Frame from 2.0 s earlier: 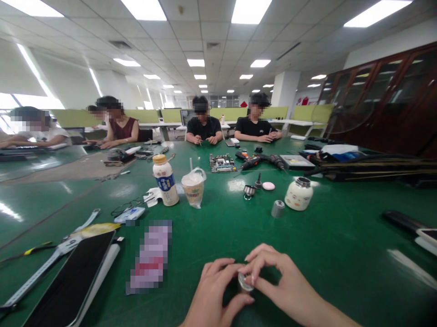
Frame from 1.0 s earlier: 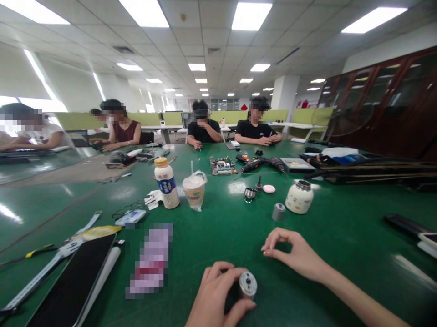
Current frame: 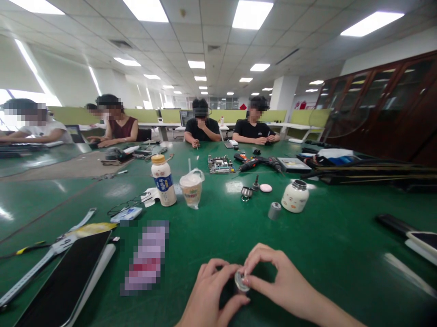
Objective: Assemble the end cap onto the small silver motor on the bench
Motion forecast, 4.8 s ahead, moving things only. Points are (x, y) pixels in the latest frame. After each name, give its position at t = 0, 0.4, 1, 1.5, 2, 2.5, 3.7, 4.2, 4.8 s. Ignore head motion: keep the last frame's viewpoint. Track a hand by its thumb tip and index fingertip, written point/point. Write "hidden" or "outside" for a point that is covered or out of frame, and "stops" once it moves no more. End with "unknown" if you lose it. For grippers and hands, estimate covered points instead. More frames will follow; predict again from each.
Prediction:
small silver motor: (241, 282) (243, 281) (245, 284) (244, 292) (240, 289) stops
tiny black end cap: (251, 267) (243, 279) hidden hidden (227, 262) hidden (240, 287) (251, 274) (261, 262)
left hand: (245, 298)/(245, 272) (242, 296)/(243, 269) (236, 295)/(253, 278) (239, 282)/(242, 290) (223, 262)/(221, 257) (233, 279)/(232, 279) (248, 308)/(240, 275) (253, 311)/(240, 278) (253, 314)/(240, 278)
right hand: (243, 277)/(245, 276) (244, 289)/(242, 267) (242, 299)/(238, 275) (237, 316)/(241, 289) (237, 321)/(237, 284) (237, 319)/(239, 287) (250, 284)/(243, 280) (240, 279)/(239, 284) (259, 262)/(256, 260)

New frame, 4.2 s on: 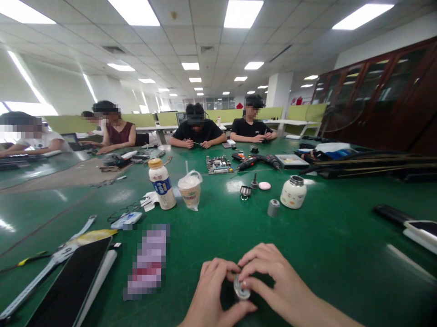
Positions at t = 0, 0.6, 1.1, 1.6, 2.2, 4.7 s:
tiny black end cap: (252, 273) (261, 260) (253, 270) (243, 284) hidden hidden
left hand: (255, 309)/(241, 276) (255, 312)/(241, 277) (254, 309)/(241, 278) (247, 301)/(240, 275) (197, 204)/(183, 195) unknown
right hand: (241, 278)/(239, 282) (259, 260)/(257, 258) (240, 284)/(237, 286) (245, 304)/(241, 273) (243, 304)/(239, 278) (243, 301)/(240, 281)

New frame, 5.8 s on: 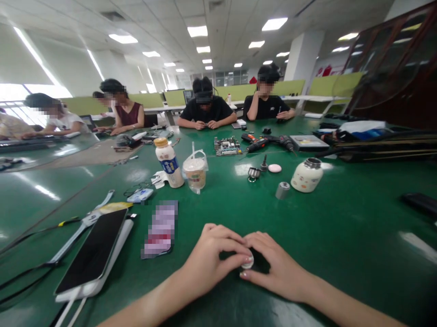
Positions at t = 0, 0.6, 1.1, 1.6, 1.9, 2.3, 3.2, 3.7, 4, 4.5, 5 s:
tiny black end cap: hidden (226, 239) hidden hidden hidden hidden hidden hidden (248, 259) (237, 245) (229, 234)
left hand: (251, 261)/(255, 260) (224, 236)/(226, 236) (236, 242)/(238, 241) (251, 261)/(254, 257) (251, 261)/(255, 253) (252, 274)/(252, 259) (257, 279)/(252, 256) (258, 279)/(253, 260) (258, 282)/(247, 244) (243, 253)/(249, 251) (224, 236)/(229, 228)
right hand: (241, 279)/(242, 259) (242, 278)/(240, 257) (242, 278)/(242, 258) (242, 277)/(243, 262) (245, 277)/(241, 259) (252, 262)/(240, 252) (256, 236)/(250, 235) (245, 258)/(240, 257) (259, 245)/(256, 251) (247, 280)/(239, 259) (248, 281)/(239, 257)

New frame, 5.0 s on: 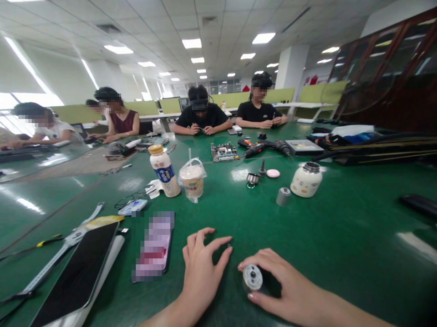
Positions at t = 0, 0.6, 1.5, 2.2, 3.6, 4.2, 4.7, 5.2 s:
tiny black end cap: (230, 245) hidden hidden (253, 272) (253, 272) (253, 272) (253, 272) (261, 248)
left hand: (225, 248)/(230, 238) (251, 275)/(260, 269) (262, 296)/(253, 273) (263, 297)/(252, 264) (252, 275)/(257, 273) (250, 275)/(256, 264) (260, 293)/(252, 270) (265, 297)/(256, 272)
right hand: (254, 300)/(242, 273) (256, 299)/(244, 275) (264, 235)/(260, 232) (265, 255)/(275, 277) (253, 297)/(244, 276) (256, 298)/(244, 271) (264, 265)/(254, 270) (253, 274)/(250, 275)

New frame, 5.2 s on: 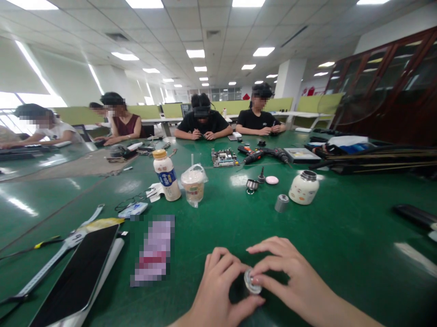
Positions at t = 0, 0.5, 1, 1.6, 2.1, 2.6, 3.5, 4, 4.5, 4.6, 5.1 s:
tiny black end cap: (260, 254) (265, 237) hidden hidden hidden (266, 232) hidden hidden hidden hidden (264, 236)
right hand: (252, 279)/(249, 280) (266, 235)/(265, 234) (258, 250)/(255, 243) (262, 267)/(259, 257) (261, 250)/(265, 250) (267, 232)/(268, 233) (253, 272)/(261, 280) (253, 277)/(256, 276) (253, 276)/(256, 266) (251, 282)/(254, 277) (266, 234)/(266, 232)

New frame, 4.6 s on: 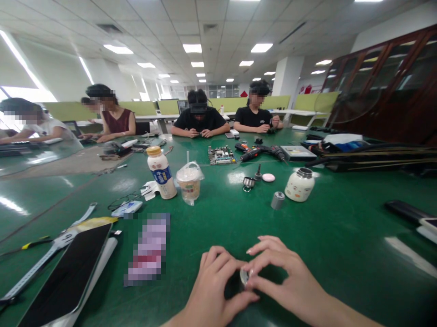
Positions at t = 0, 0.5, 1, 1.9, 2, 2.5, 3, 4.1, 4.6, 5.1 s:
right hand: (246, 279)/(249, 274) (261, 231)/(261, 229) (263, 228)/(263, 231) (248, 275)/(260, 298) (248, 275)/(260, 297) (253, 284)/(258, 305) (251, 274)/(249, 276) (263, 229)/(266, 230) (248, 271)/(253, 277) (252, 267)/(251, 261)

